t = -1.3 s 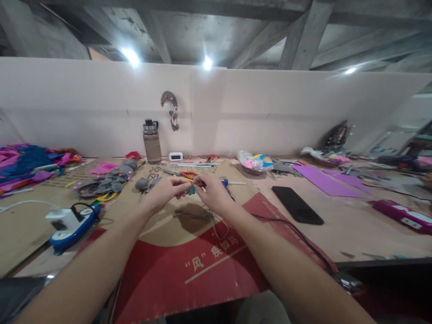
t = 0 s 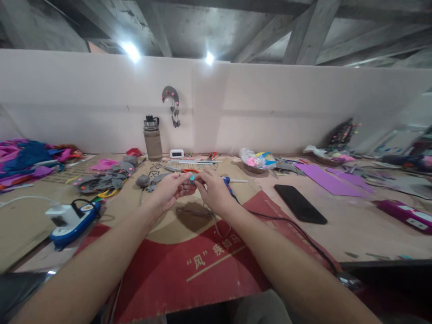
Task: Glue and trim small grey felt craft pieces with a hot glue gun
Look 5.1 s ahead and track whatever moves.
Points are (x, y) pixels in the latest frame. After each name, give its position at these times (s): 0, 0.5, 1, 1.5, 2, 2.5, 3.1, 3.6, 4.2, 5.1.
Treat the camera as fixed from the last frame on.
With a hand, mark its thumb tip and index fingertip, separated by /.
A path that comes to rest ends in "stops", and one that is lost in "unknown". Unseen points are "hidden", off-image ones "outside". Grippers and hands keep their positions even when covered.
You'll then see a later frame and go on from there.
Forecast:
left hand: (192, 174)/(193, 178) (193, 174)/(190, 178) (196, 177)/(191, 174) (199, 182)/(197, 176) (201, 183)/(201, 180) (200, 183)/(200, 186) (202, 186)/(202, 191) (195, 182)/(197, 185) (198, 179)/(198, 181) (201, 181)/(197, 181)
right hand: (198, 181)/(195, 184) (199, 178)/(198, 182) (201, 176)/(200, 181) (200, 174)/(202, 182) (200, 173)/(201, 185) (199, 172)/(203, 190) (200, 173)/(205, 190) (199, 171)/(199, 191) (199, 176)/(198, 175) (197, 178)/(198, 179)

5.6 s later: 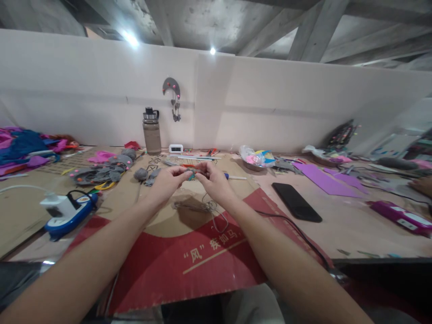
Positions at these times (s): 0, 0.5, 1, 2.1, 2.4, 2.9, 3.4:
right hand: (197, 173)/(195, 169) (199, 173)/(197, 174) (197, 171)/(198, 178) (198, 167)/(199, 183) (197, 170)/(200, 168) (200, 168)/(199, 172) (200, 167)/(199, 176)

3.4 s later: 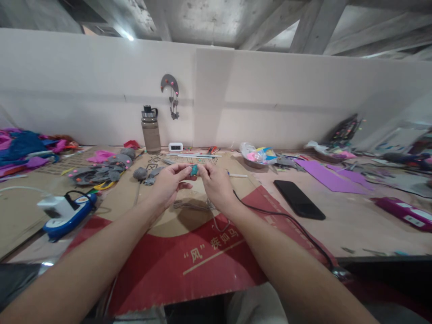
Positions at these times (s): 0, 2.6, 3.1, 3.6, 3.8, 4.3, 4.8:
small teal felt piece: (194, 170) (168, 156) stops
grey yarn string: (206, 206) (190, 202) stops
blue hot glue gun: hidden (218, 164) (199, 156) (197, 157) stops
left hand: (194, 168)/(194, 167) (167, 155)/(165, 155) (167, 156)/(166, 157) stops
right hand: (200, 165)/(199, 175) (217, 174)/(219, 174) (199, 171)/(198, 164) (196, 170)/(195, 162) stops

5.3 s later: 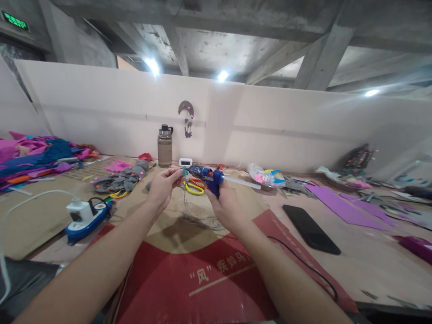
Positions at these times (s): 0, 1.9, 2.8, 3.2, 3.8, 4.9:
small teal felt piece: (186, 172) (184, 170) (198, 178) (200, 180) (200, 182) (202, 188)
blue hot glue gun: (211, 177) (228, 188) (240, 197) stops
left hand: (184, 171)/(183, 171) (184, 170)/(182, 170) (197, 178)/(196, 179) (199, 179)/(199, 178) (200, 182)/(200, 183) (202, 186)/(203, 186)
right hand: (208, 188)/(208, 178) (226, 191)/(231, 191) (204, 181)/(204, 183) (207, 179)/(205, 183) (207, 181)/(207, 185) (207, 185)/(206, 189)

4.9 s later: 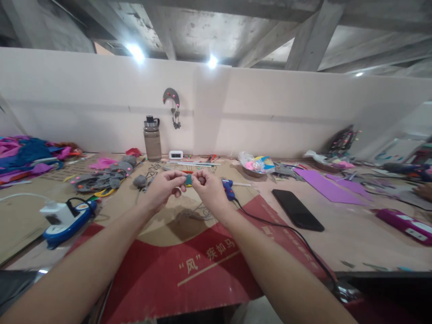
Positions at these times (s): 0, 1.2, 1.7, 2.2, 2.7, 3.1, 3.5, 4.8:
small teal felt piece: (188, 180) (200, 178) (200, 179) (204, 176) (202, 179) (199, 183) (196, 185) (189, 190)
right hand: (192, 177)/(193, 181) (204, 174)/(206, 180) (204, 175)/(207, 180) (208, 172)/(211, 178) (205, 174)/(208, 179) (202, 179)/(206, 183) (198, 181)/(204, 186) (192, 187)/(194, 191)

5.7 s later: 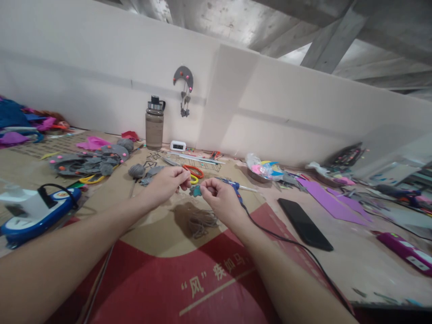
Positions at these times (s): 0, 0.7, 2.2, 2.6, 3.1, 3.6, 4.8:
small teal felt piece: (196, 191) (197, 195) (197, 191) (202, 187) (199, 189) (200, 183) (196, 173)
left hand: (192, 173)/(191, 184) (196, 191)/(195, 190) (198, 188)/(197, 192) (202, 187)/(203, 189) (198, 187)/(198, 189) (199, 183)/(199, 185) (196, 173)/(193, 174)
right hand: (202, 187)/(202, 192) (199, 189)/(202, 195) (201, 187)/(202, 192) (207, 182)/(207, 188) (203, 185)/(203, 190) (205, 183)/(206, 176) (212, 178)/(208, 185)

